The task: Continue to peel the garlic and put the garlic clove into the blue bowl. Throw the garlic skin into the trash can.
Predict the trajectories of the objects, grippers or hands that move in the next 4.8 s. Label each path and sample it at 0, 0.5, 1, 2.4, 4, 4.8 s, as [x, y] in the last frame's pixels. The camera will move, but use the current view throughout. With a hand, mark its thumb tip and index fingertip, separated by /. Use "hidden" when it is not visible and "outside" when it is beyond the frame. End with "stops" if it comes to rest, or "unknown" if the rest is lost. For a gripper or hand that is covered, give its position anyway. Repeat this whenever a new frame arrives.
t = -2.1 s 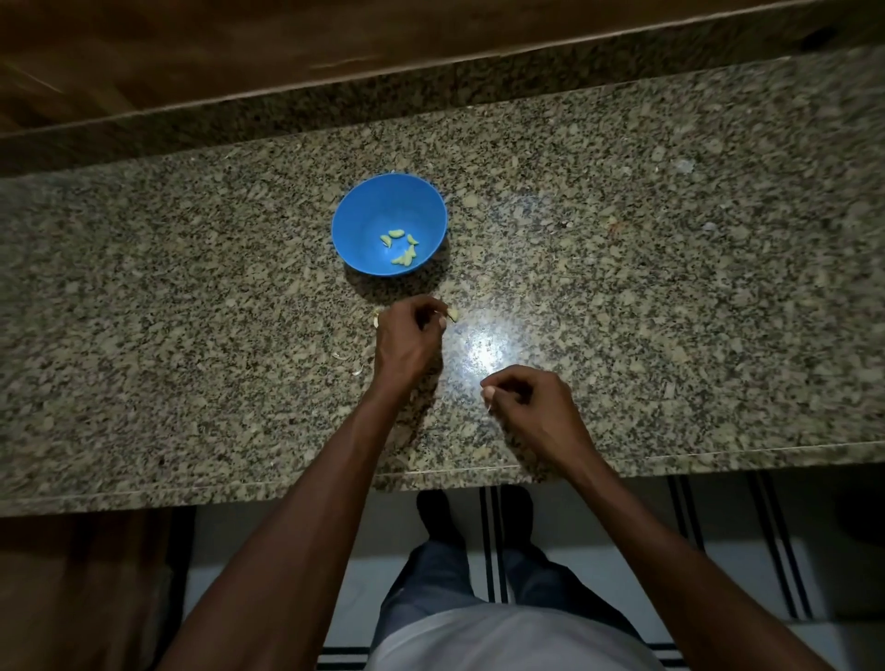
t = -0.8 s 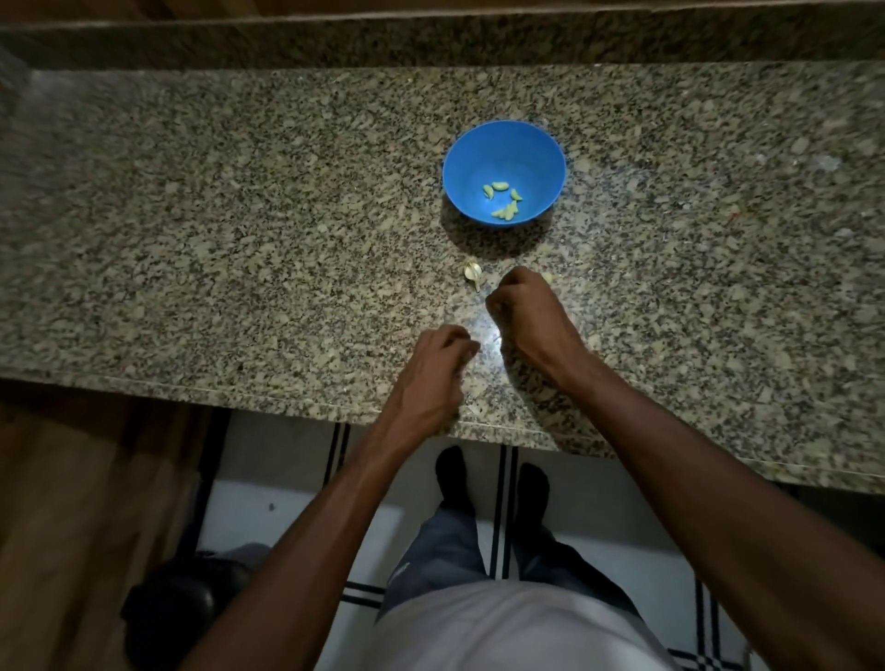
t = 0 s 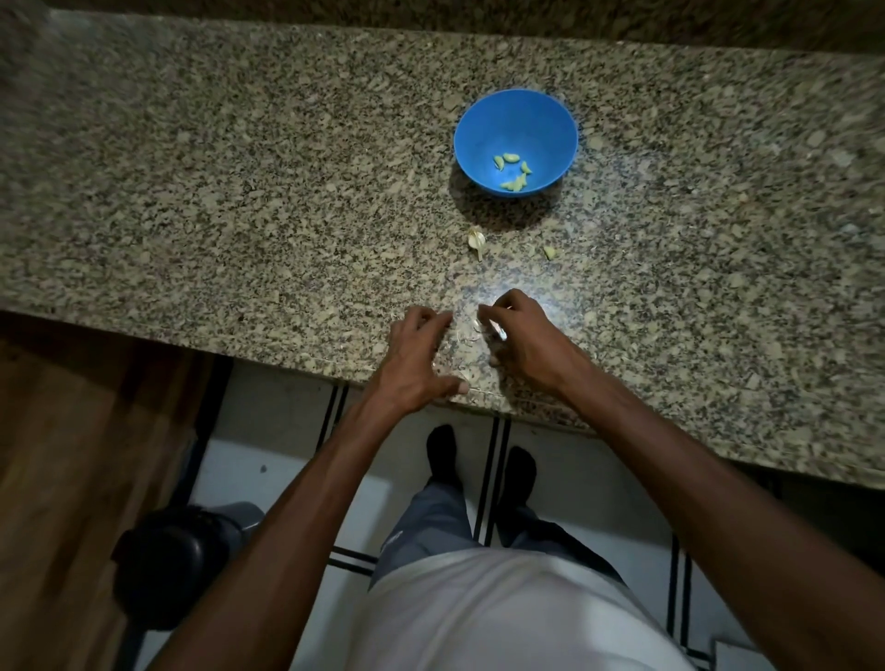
bunch of garlic skins: [469, 329] [467, 345] [454, 348] outside hidden hidden
left hand: [467, 382]/[448, 316] [463, 347]/[467, 345] [438, 351]/[446, 352] outside [132, 588]/[140, 573] [59, 498]/[67, 492]
right hand: [497, 348]/[489, 322] [476, 350]/[481, 349] [462, 344]/[456, 356] outside [142, 583]/[156, 571] [119, 468]/[137, 445]

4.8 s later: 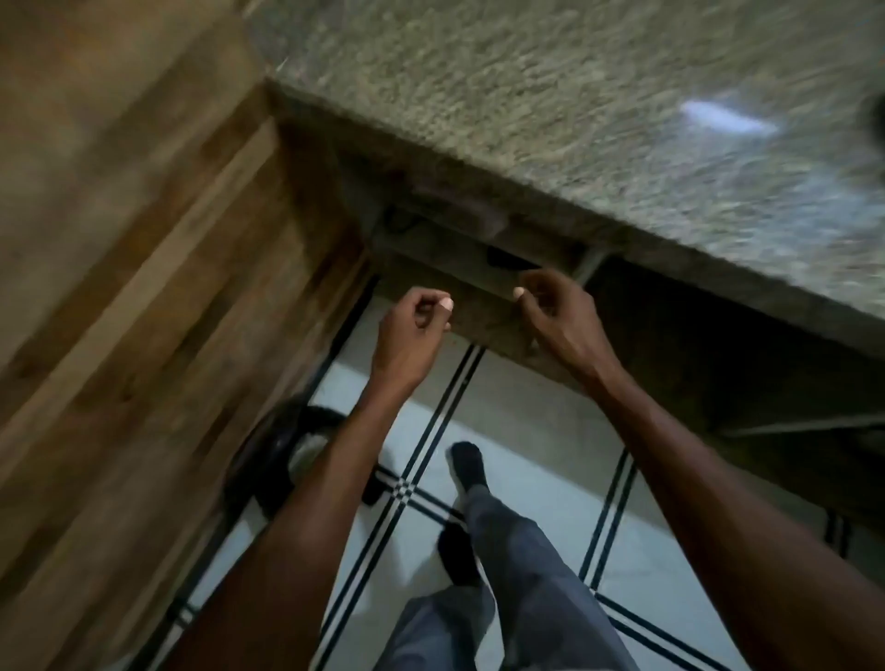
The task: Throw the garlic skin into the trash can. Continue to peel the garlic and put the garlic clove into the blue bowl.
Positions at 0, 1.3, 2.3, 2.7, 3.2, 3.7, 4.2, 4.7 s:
left hand: [449, 301]/[451, 300] [870, 174]/[870, 172] outside outside outside outside outside outside
right hand: [517, 289]/[518, 278] outside outside outside outside outside outside outside

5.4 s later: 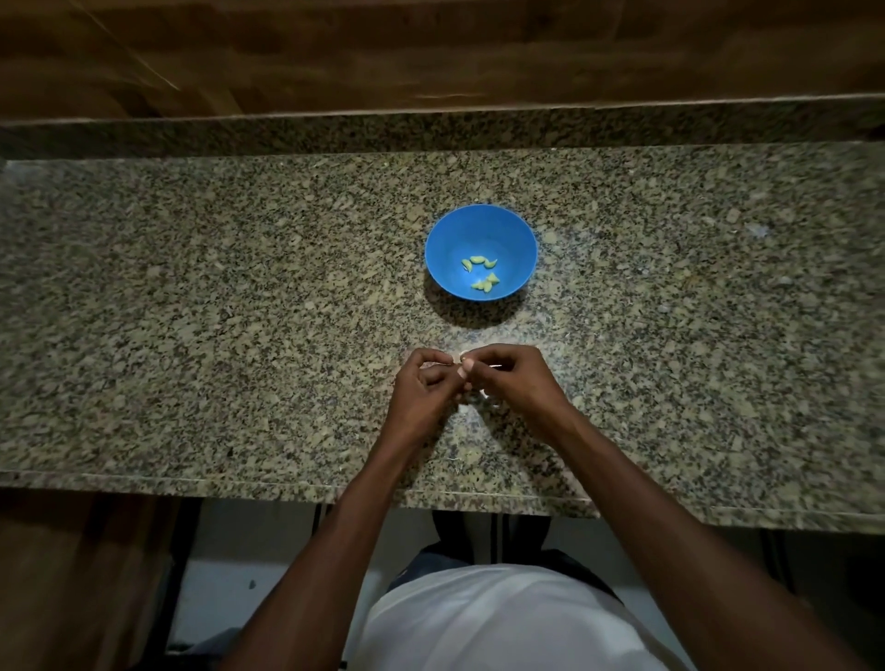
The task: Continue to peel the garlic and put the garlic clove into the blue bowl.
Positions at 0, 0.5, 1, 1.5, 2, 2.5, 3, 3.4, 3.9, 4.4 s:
small garlic clove: [462, 365] hidden hidden hidden hidden hidden hidden hidden [483, 362] [471, 372]
left hand: [466, 366]/[449, 366] [439, 357]/[426, 334] [441, 370]/[429, 330] [439, 369]/[427, 330] [438, 371]/[426, 329] [437, 371]/[427, 330] [438, 371]/[427, 330] [438, 370]/[427, 330] [433, 360]/[424, 331] [456, 371]/[465, 364]
right hand: [467, 363]/[466, 365] [509, 377]/[503, 382] [513, 386]/[495, 391] [506, 373]/[498, 381] [507, 376]/[501, 386] [501, 370]/[502, 382] [494, 362]/[491, 372] [496, 363]/[493, 368] [492, 366]/[487, 359] [478, 376]/[476, 377]

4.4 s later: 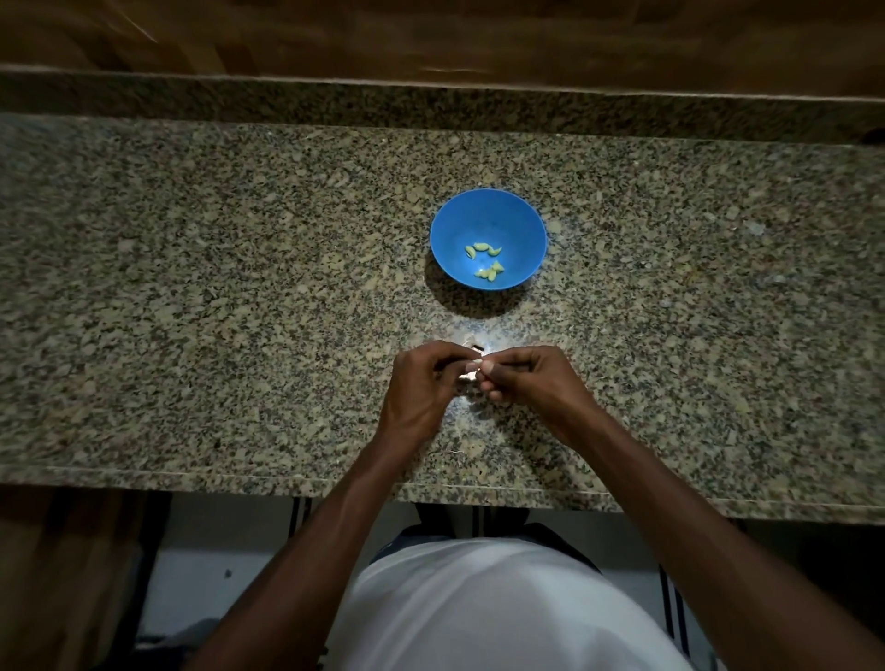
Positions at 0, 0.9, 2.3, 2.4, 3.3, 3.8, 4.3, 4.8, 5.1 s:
small garlic clove: [478, 364] [483, 385] [484, 376] [481, 376] [486, 375] [479, 373] [477, 372] [476, 379] [472, 381]
left hand: [463, 362]/[473, 355] [473, 387]/[481, 387] [481, 382]/[480, 378] [477, 378]/[475, 377] [488, 389]/[480, 378] [470, 376]/[470, 368] [474, 374]/[471, 368] [472, 384]/[471, 379] [467, 384]/[463, 380]
right hand: [486, 367]/[482, 368] [504, 389]/[494, 381] [488, 374]/[486, 377] [487, 373]/[484, 375] [492, 367]/[486, 381] [487, 379]/[481, 378] [484, 377]/[483, 381] [483, 387]/[482, 389] [481, 387]/[481, 387]

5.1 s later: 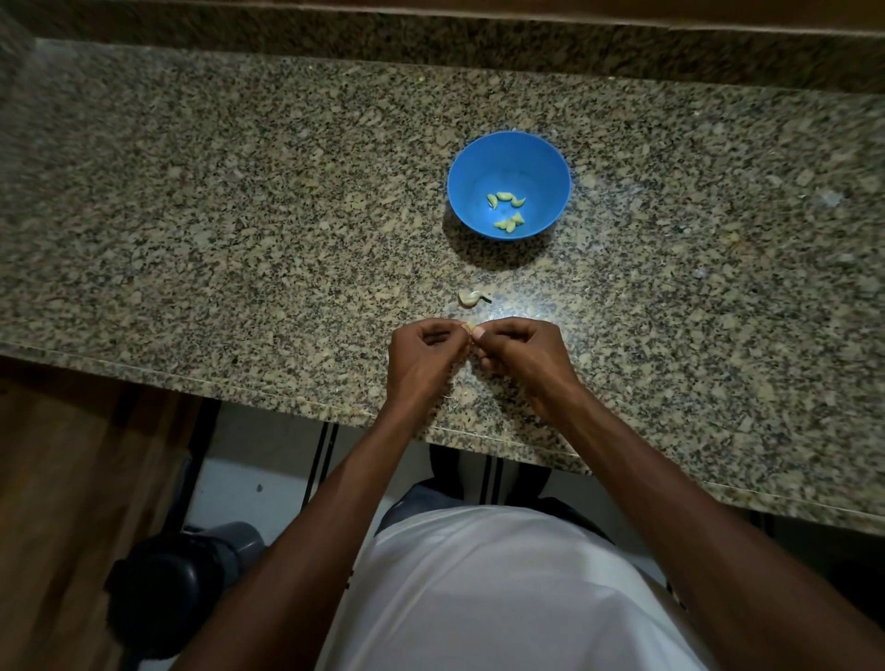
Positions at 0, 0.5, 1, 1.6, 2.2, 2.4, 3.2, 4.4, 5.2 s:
small garlic clove: [470, 329] [472, 335] [475, 326] [477, 328] [476, 338] [472, 337] [474, 333] [447, 327] [467, 318]
left hand: [465, 331]/[462, 328] [463, 329]/[468, 326] [465, 316]/[469, 314] [467, 320]/[470, 320] [466, 340]/[468, 332] [463, 342]/[464, 323] [468, 334]/[466, 326] [446, 330]/[450, 313] [463, 322]/[456, 303]
right hand: [478, 335]/[479, 337] [476, 343]/[474, 338] [480, 330]/[479, 331] [485, 327]/[483, 335] [485, 339]/[481, 340] [482, 342]/[480, 343] [481, 331]/[477, 339] [505, 350]/[490, 355] [475, 317]/[470, 313]

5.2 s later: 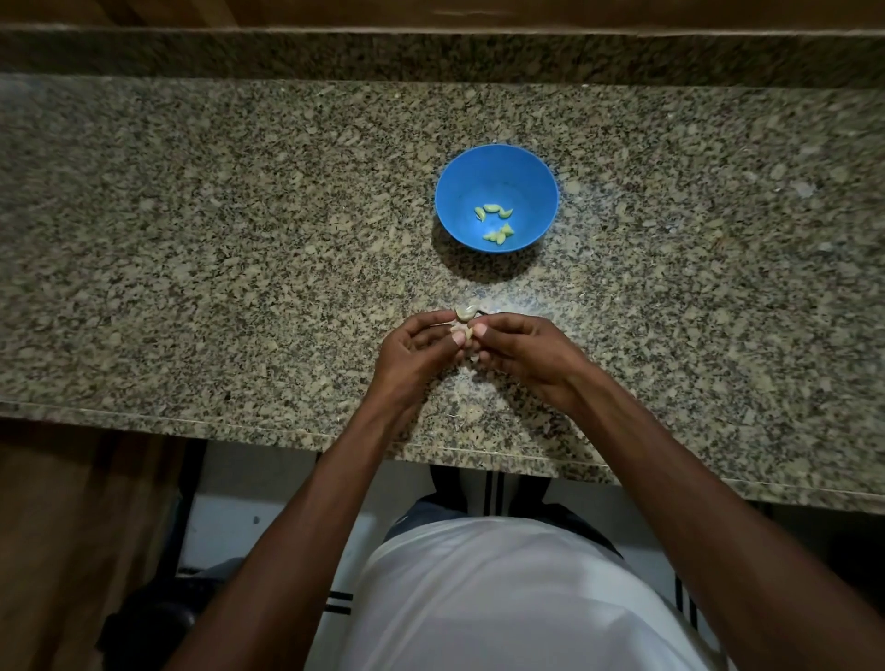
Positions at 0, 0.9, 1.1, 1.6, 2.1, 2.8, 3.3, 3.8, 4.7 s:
small garlic clove: [467, 335] [519, 323] [540, 297] [542, 285] stops
garlic skin scraps: hidden [480, 367] [480, 367] [480, 367] [480, 367] [480, 367] [478, 410] [465, 413] [488, 401]
left hand: [464, 339]/[455, 320] [438, 347]/[446, 339] [447, 343]/[453, 338] [423, 355]/[443, 325] [413, 381]/[437, 358] [431, 401]/[441, 352] [420, 424]/[421, 379] [405, 406]/[426, 372] [456, 434]/[454, 398]
right hand: [476, 333]/[470, 330] [533, 317]/[522, 318] [555, 293]/[541, 289] [521, 331]/[513, 340] [515, 384]/[494, 364] [527, 390]/[507, 372] [503, 418]/[498, 393] [469, 424]/[470, 402] [494, 395]/[491, 385]

